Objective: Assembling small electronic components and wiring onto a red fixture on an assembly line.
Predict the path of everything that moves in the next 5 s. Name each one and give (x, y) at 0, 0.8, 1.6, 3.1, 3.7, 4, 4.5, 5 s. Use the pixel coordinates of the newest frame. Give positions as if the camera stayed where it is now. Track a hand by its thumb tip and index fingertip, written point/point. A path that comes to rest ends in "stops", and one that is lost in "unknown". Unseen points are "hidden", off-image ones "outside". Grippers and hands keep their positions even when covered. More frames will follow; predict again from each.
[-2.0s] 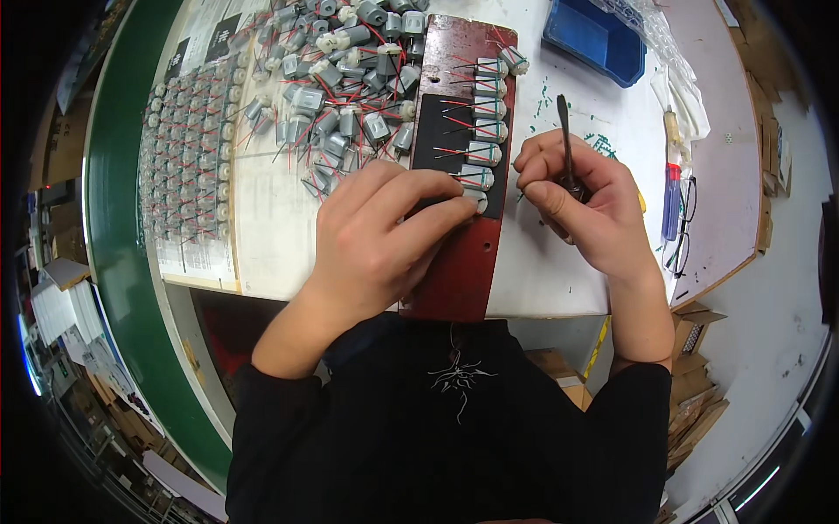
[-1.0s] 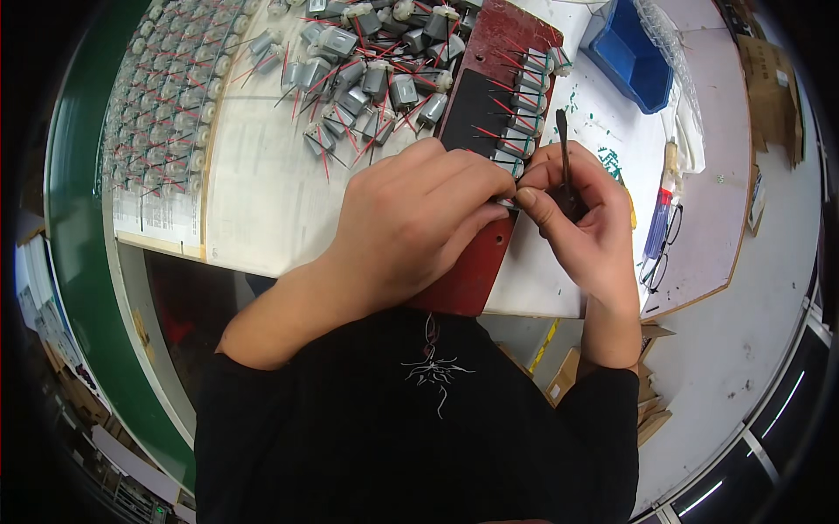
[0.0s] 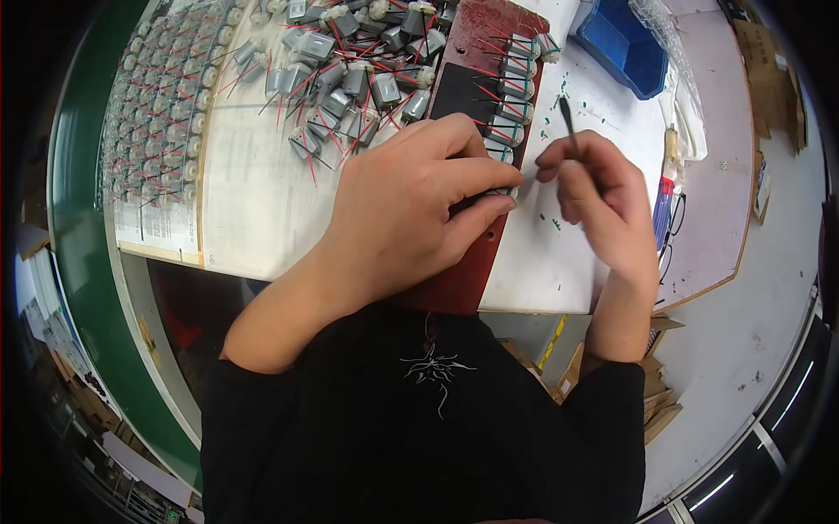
metal tweezers: (573, 139) (521, 189) hidden (641, 168) (644, 166) (644, 164) (646, 152) (656, 156)
row of small wired motors: (509, 118) (509, 118) (509, 118) (503, 114) (513, 120) (245, 61) (136, 80) (146, 75)
left hand: (496, 204)/(511, 175) (498, 201)/(507, 173) (486, 203)/(498, 173) (490, 63)/(445, 74) (511, 74)/(484, 82) (233, 2)/(234, 17) (122, 72)/(119, 92) (124, 66)/(119, 77)
right hand: (543, 172)/(551, 172) (512, 193)/(558, 207) (559, 172)/(570, 197) (665, 155)/(592, 193) (668, 149)/(610, 183) (671, 145)/(623, 174) (670, 135)/(623, 161) (680, 143)/(633, 168)

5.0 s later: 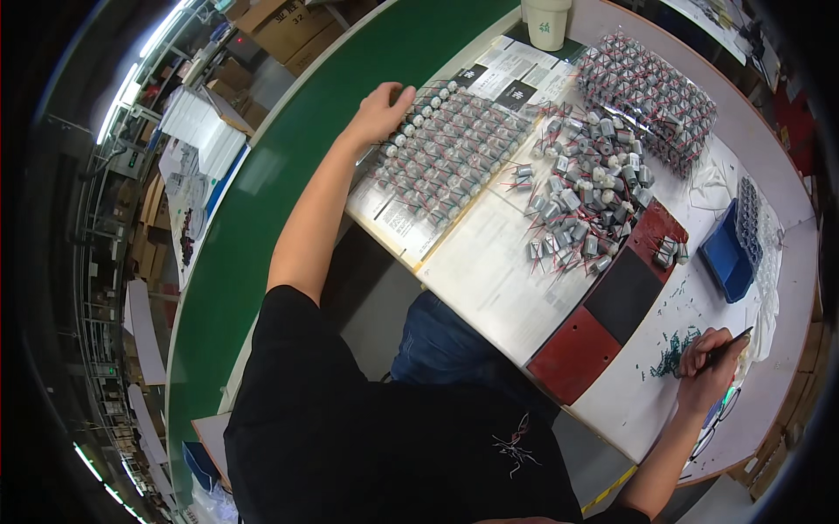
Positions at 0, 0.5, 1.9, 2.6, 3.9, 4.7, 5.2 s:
metal tweezers: (725, 346) (714, 355) (721, 348) (738, 350) hidden (735, 349) (739, 359)
small cluster of wired motors: (670, 252) (670, 252) hidden hidden (378, 168) (384, 165) (384, 165)
left hand: (415, 93)/(399, 94) (407, 79)/(400, 72) (678, 264)/(672, 239) (559, 167)/(536, 133) (369, 165)/(366, 157) (404, 121)/(402, 116) (467, 66)/(456, 68)

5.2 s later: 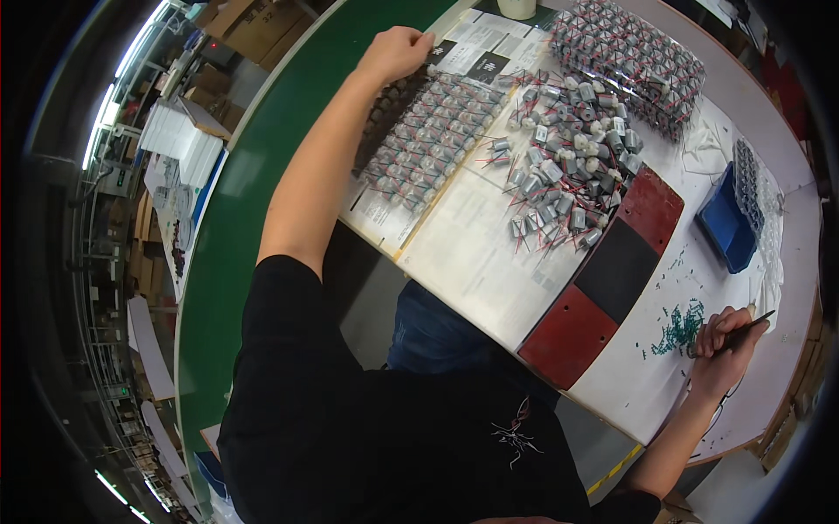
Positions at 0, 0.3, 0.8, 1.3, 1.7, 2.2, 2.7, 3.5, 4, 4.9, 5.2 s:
metal tweezers: (743, 331) (743, 333) (740, 330) (742, 334) (745, 330) (694, 343) (640, 352) (692, 377) (696, 267) (709, 295) (714, 283)
small grey wired motor: hidden hidden hidden hidden hidden hidden hidden (570, 213) (623, 263) (633, 247) (633, 247)
left hand: (432, 44)/(422, 47) (420, 73)/(433, 62) (419, 71)/(434, 60) (427, 72)/(431, 56) (388, 54)/(385, 70) (486, 127)/(502, 97) (484, 169)/(503, 151) (554, 212)/(591, 203) (617, 280)/(642, 266) (610, 296)/(635, 284) (617, 302)/(633, 285)
right hand: (763, 319)/(725, 332) (763, 323)/(723, 337) (760, 321)/(723, 336) (762, 327)/(723, 339) (764, 327)/(722, 340) (739, 296)/(730, 301) (632, 359)/(648, 347) (680, 382)/(689, 378) (674, 292)/(681, 287) (686, 303)/(690, 297) (685, 291)/(691, 281)

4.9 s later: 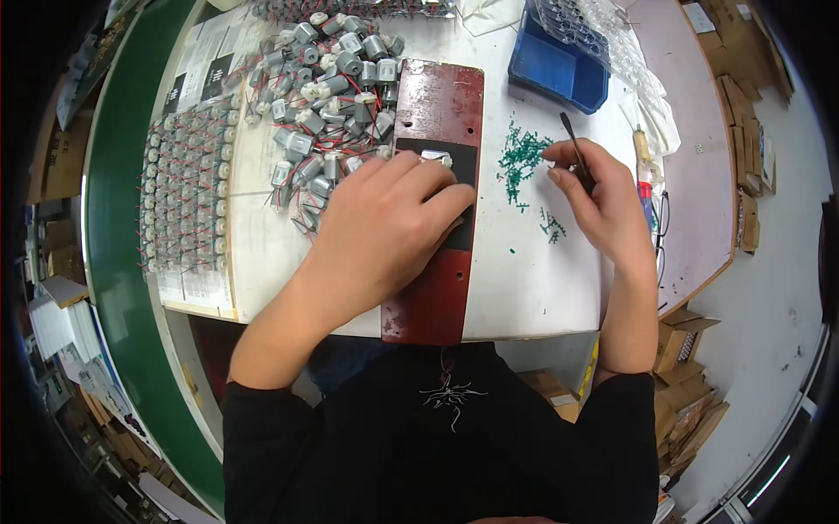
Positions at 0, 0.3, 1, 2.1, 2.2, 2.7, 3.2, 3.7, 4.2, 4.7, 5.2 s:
metal tweezers: (577, 151) (574, 137) hidden (501, 166) (502, 166) (498, 167) (501, 168) (499, 163) (512, 169) (483, 206) (477, 206)
left hand: (444, 224)/(462, 197) (453, 229)/(456, 202) (450, 226)/(457, 212) (436, 223)/(431, 205) (436, 220)/(432, 206) (435, 218)/(433, 201) (438, 226)/(434, 202) (447, 228)/(440, 194) (450, 226)/(459, 201) (449, 226)/(453, 200) (449, 225)/(449, 199)
right hand: (552, 174)/(553, 164) (542, 163)/(544, 148) (490, 221)/(488, 214) (471, 212)/(467, 193) (471, 212)/(468, 193) (466, 211)/(468, 199) (468, 215)/(470, 209) (465, 208)/(471, 200) (489, 203)/(496, 199) (491, 206)/(518, 211) (485, 205)/(515, 216)

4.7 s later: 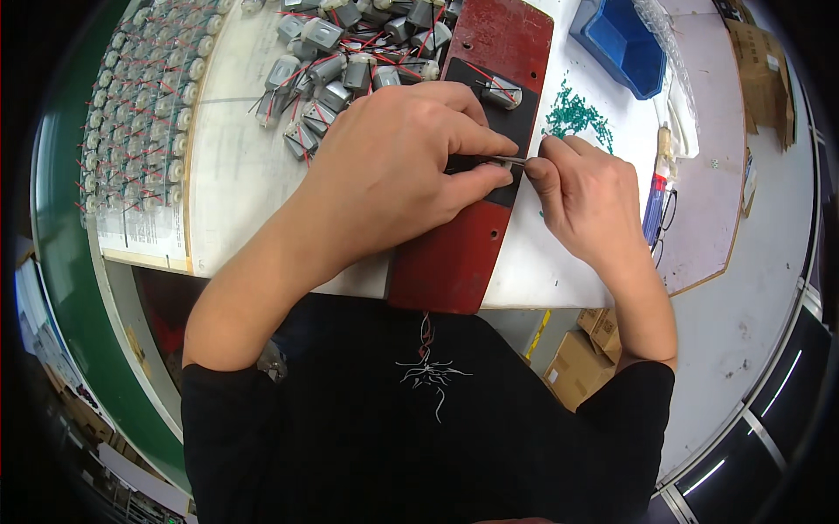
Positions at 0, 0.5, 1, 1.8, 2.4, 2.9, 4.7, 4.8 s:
metal tweezers: (516, 160) (509, 159) (505, 162) (534, 10) (568, 140) (593, 119) (570, 114) (565, 116)
small grey wired motor: (502, 93) (502, 93) (502, 93) (529, 32) stops
small grey wired motor: (498, 164) (497, 163) (498, 161) (511, 121) (498, 151) hidden (501, 155) (501, 154)
left hand: (489, 175)/(499, 146) (488, 174)/(495, 143) (485, 173)/(499, 144) (488, 124)/(509, 100) (473, 160)/(501, 135) unknown
right hand: (528, 161)/(552, 174) (521, 159)/(547, 178) (519, 165)/(546, 182) (536, 46)/(544, 22) (552, 164)/(555, 148) (578, 138)/(582, 128) (524, 147)/(526, 141) (520, 152)/(523, 145)

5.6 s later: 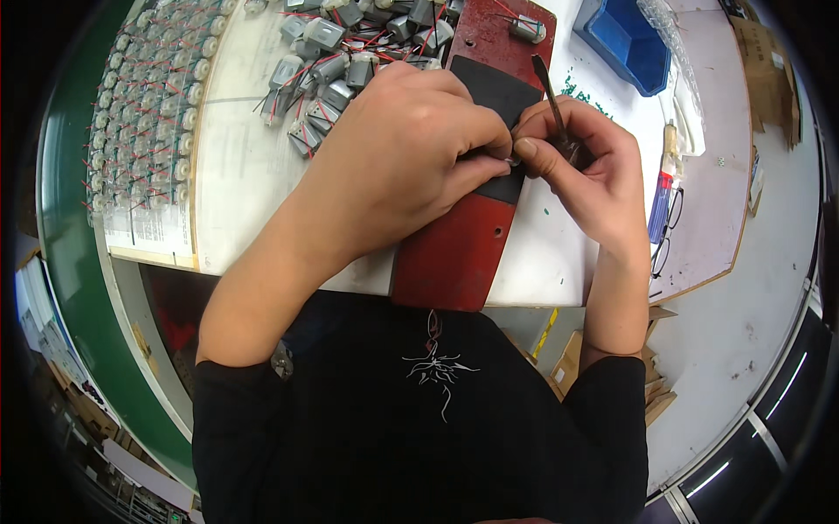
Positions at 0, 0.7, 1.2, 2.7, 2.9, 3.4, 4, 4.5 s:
metal tweezers: (554, 109) (552, 106) (569, 116) (555, 150) (522, 141) (663, 130) (581, 145) (597, 128)
small grey wired motor: (506, 161) (502, 148) (510, 152) (507, 153) (495, 128) (527, 45) stops
small grey wired motor: hidden hidden hidden hidden hidden hidden (468, 112) (485, 166)
left hand: (491, 164)/(490, 148) (507, 162)/(505, 130) (500, 162)/(516, 135) (505, 150)/(504, 120) (418, 59)/(412, 29) (352, 48)/(345, 15) (447, 113)/(474, 83) (464, 190)/(505, 126)
right hand: (517, 150)/(522, 132) (515, 149)/(523, 135) (541, 134)/(551, 143) (528, 153)/(544, 158) (499, 146)/(504, 120) (622, 101)/(629, 92) (576, 178)/(585, 169) (590, 151)/(600, 144)

